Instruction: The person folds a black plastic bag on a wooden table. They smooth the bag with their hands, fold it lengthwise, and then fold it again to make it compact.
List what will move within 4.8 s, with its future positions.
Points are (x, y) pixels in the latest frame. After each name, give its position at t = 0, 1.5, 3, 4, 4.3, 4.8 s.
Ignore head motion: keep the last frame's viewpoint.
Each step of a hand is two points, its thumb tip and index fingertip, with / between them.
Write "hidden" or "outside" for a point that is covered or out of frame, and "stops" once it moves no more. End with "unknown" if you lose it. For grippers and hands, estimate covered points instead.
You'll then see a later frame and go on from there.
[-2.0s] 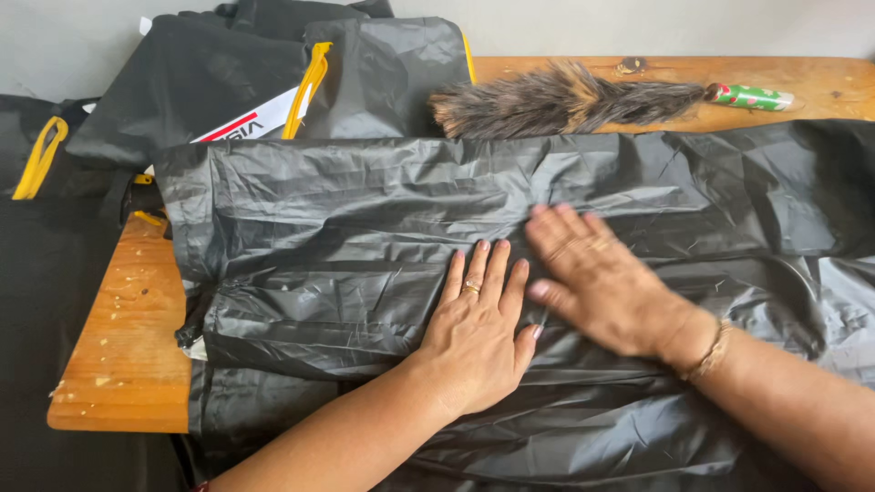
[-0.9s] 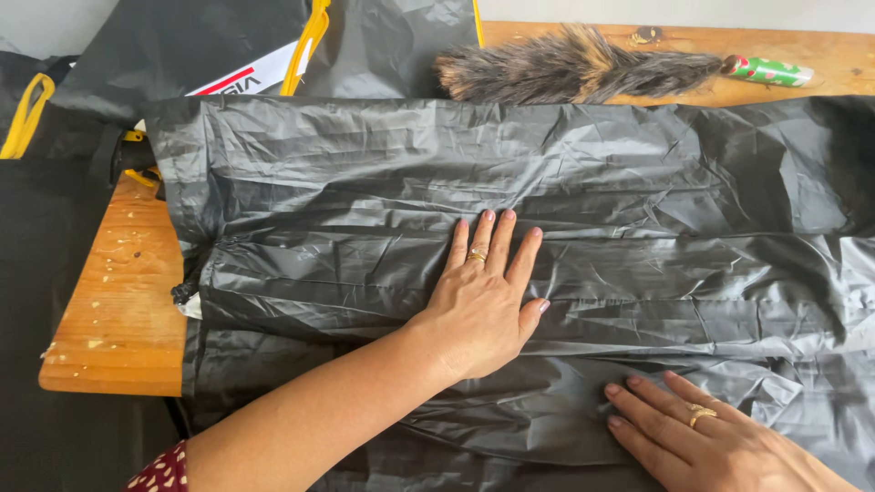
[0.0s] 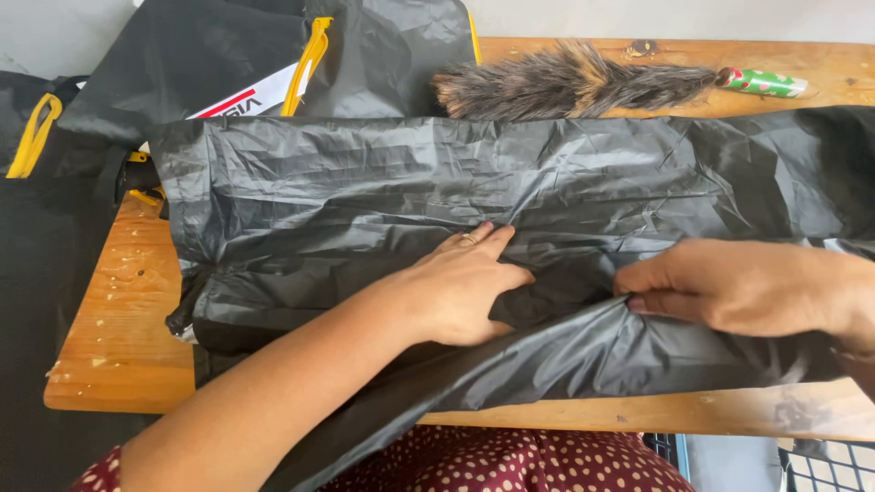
long black plastic bag: (547, 260) (535, 251) (539, 238) (556, 225) (556, 237) (564, 231)
left hand: (517, 339)/(535, 277) (549, 331)/(552, 272) (535, 249)/(513, 245) (516, 238)/(516, 240) (512, 230)/(514, 235) (673, 339)/(602, 243)
right hand: (627, 306)/(619, 320) (594, 285)/(626, 281) (545, 271)/(554, 224) (517, 338)/(525, 245) (603, 251)/(621, 186) (606, 256)/(622, 189)

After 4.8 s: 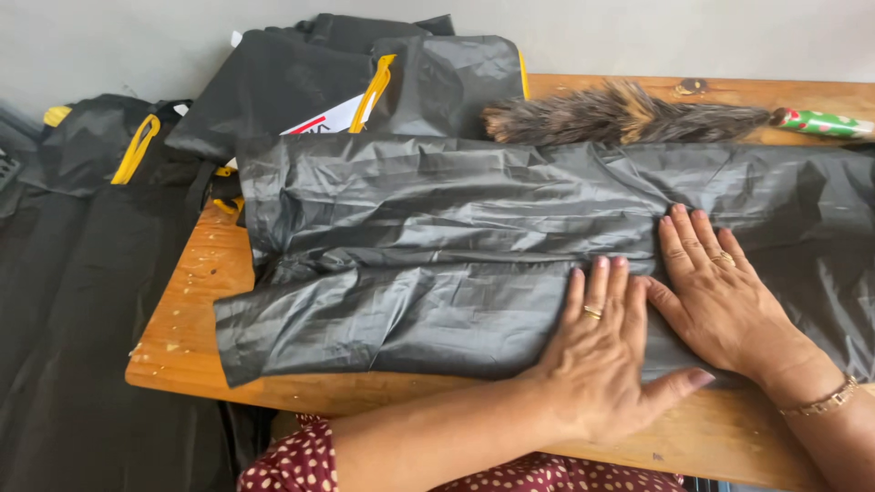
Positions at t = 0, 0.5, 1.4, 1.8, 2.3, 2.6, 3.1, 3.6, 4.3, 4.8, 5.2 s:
long black plastic bag: (602, 260) (598, 265) (579, 286) (582, 284) (617, 303) (613, 302) (603, 306) (597, 300) stops
left hand: (708, 373)/(639, 274) (488, 292)/(426, 241) (471, 289)/(429, 238) (664, 381)/(631, 299) (582, 356)/(541, 283) (563, 345)/(536, 279) (585, 348)/(551, 263) (449, 283)/(429, 231) (522, 298)/(473, 241) (647, 351)/(588, 277) (503, 269)/(446, 224)
right hand: (644, 287)/(664, 222) (639, 295)/(668, 229) (626, 329)/(663, 258) (633, 335)/(667, 261) (685, 365)/(729, 290) (586, 389)/(588, 304) (596, 387)/(601, 304) (595, 388)/(600, 304) (594, 391)/(598, 305) (595, 391)/(595, 306) (591, 391)/(603, 306)

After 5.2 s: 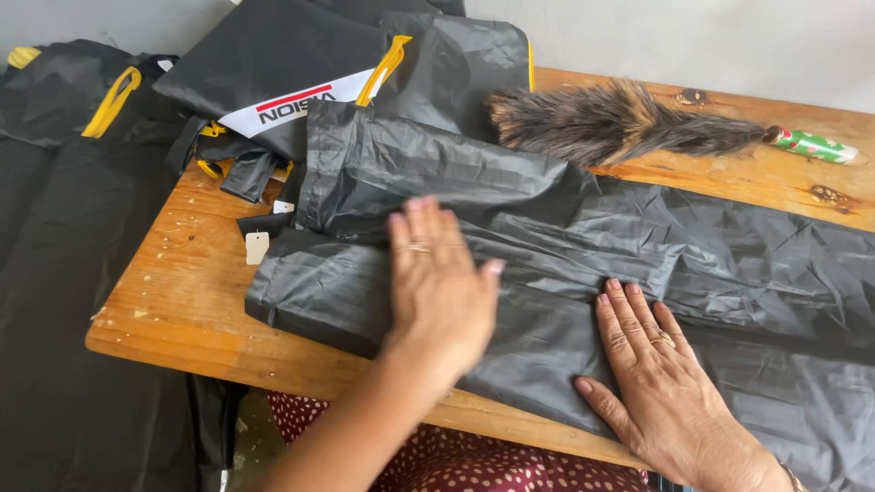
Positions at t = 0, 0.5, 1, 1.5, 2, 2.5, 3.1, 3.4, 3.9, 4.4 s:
long black plastic bag: (595, 294) (592, 298) (626, 316) (649, 329) (634, 325) (659, 330) (669, 329) (662, 329) (670, 331) (673, 326)
left hand: (502, 257)/(447, 208) (585, 332)/(541, 266) (576, 349)/(554, 286) (541, 337)/(519, 271) (540, 320)/(500, 257) (579, 356)/(550, 284) (580, 359)/(552, 283) (579, 358)/(552, 284) (578, 353)/(549, 279) (584, 356)/(566, 275)
right hand: (581, 385)/(599, 301) (592, 397)/(604, 307) (571, 393)/(569, 313) (601, 419)/(606, 315) (561, 400)/(556, 312) (652, 360)/(655, 289) (580, 355)/(557, 286) (600, 253)/(588, 206) (569, 261)/(555, 210) (607, 285)/(614, 228)

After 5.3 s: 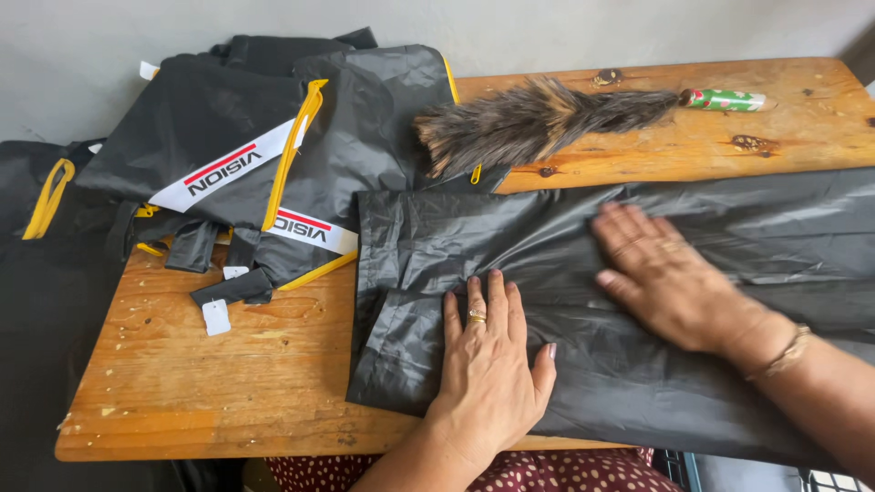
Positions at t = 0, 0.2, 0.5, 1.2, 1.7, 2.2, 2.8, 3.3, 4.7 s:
long black plastic bag: (636, 314) (643, 315) (640, 311) (642, 306) (652, 301) (667, 302) (639, 300) (628, 322) (597, 292)
left hand: (553, 347)/(510, 283) (554, 350)/(513, 285) (546, 351)/(518, 283) (531, 339)/(509, 288) (507, 339)/(507, 289) (501, 337)/(509, 291) (552, 347)/(516, 283) (656, 477)/(593, 337) (598, 374)/(552, 297)
right hand: (603, 280)/(597, 218) (643, 257)/(669, 199) (526, 378)/(510, 294) (604, 369)/(593, 293) (525, 434)/(521, 334) (583, 465)/(595, 336) (615, 419)/(574, 358) (529, 460)/(505, 390) (581, 328)/(578, 269)

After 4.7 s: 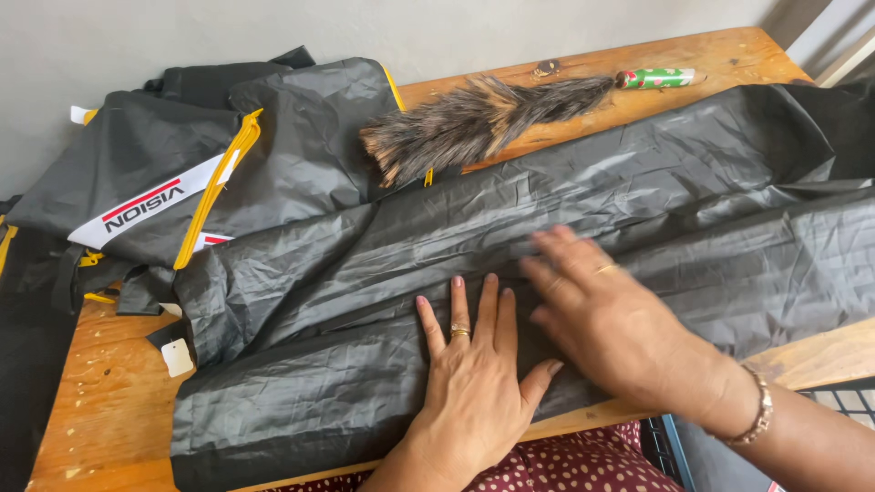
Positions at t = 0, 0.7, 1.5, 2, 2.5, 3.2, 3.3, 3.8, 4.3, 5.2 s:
long black plastic bag: (547, 280) (547, 280) (546, 282) (550, 277) (549, 280) (557, 277) (548, 271) (559, 280) (525, 294) (516, 289)
left hand: (558, 360)/(507, 291) (549, 357)/(521, 283) (555, 358)/(493, 287) (527, 361)/(505, 282) (540, 349)/(512, 288) (578, 361)/(552, 294) (577, 369)/(549, 294) (571, 367)/(526, 299) (553, 380)/(511, 319) (545, 370)/(501, 308)
right hand: (537, 318)/(525, 261) (475, 353)/(452, 286) (497, 288)/(489, 229) (513, 371)/(499, 289) (503, 422)/(488, 320) (567, 327)/(571, 262) (563, 350)/(544, 293) (622, 305)/(636, 234) (559, 386)/(527, 317) (493, 192)/(460, 169)

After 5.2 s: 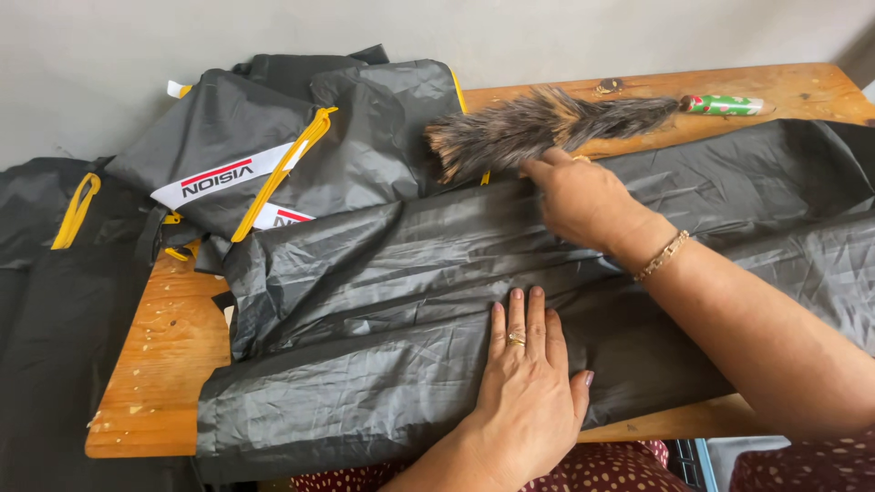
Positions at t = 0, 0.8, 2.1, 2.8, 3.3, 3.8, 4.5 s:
long black plastic bag: (567, 294) (550, 302) (550, 341) (546, 341) (571, 333) (573, 352) (497, 332)
left hand: (591, 375)/(552, 310) (589, 379)/(552, 310) outside/(576, 447) (557, 419)/(530, 382) (575, 348)/(581, 310) (597, 402)/(592, 411) (526, 347)/(507, 300)
right hand: (554, 199)/(522, 174) (589, 225)/(597, 207) (654, 370)/(630, 375) (633, 401)/(606, 357) (629, 362)/(605, 343) (697, 388)/(682, 367) (514, 362)/(508, 317)

